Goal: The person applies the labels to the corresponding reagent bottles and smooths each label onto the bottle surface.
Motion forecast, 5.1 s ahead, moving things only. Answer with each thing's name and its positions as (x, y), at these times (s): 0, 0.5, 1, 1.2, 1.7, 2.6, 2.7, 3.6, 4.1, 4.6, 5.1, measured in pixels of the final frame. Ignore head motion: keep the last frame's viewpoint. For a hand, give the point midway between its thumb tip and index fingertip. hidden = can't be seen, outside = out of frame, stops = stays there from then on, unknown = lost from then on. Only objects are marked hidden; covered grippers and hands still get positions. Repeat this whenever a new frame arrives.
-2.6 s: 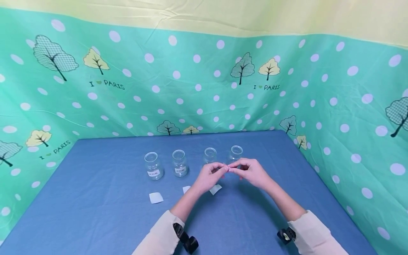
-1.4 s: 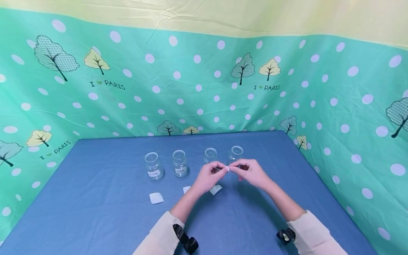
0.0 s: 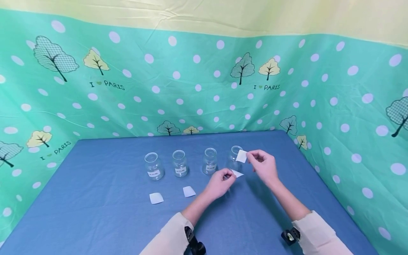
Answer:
white adhesive label with writing: (242, 157) (241, 157) (239, 159) (239, 159) (238, 160) (232, 165) (231, 166) (229, 165) (229, 166) (234, 166) (239, 166)
white label backing paper: (237, 174) (241, 184) (238, 186) stops
left hand: (234, 179) (238, 189) (232, 193) (231, 193) (231, 188) (227, 168) (227, 166) (223, 165) (223, 164) (228, 168) (232, 169)
right hand: (245, 155) (244, 156) (242, 157) (242, 157) (242, 159) (235, 165) (233, 167) (226, 174) (232, 167) (237, 167) (240, 168)

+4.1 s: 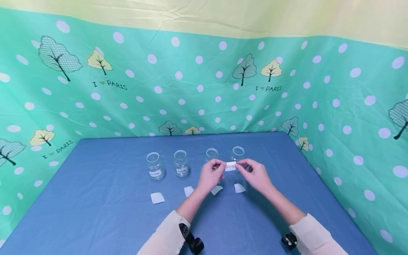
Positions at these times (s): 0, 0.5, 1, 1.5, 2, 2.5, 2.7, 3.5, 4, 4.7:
white adhesive label with writing: (231, 166) (235, 166) stops
left hand: (224, 165) (229, 168) (234, 169) (234, 168) (233, 167) (233, 166) (234, 167) (230, 164) (230, 160) (230, 160)
right hand: (234, 168) (238, 168) (241, 168) (242, 168) (241, 167) (243, 166) (243, 164) (239, 162) stops

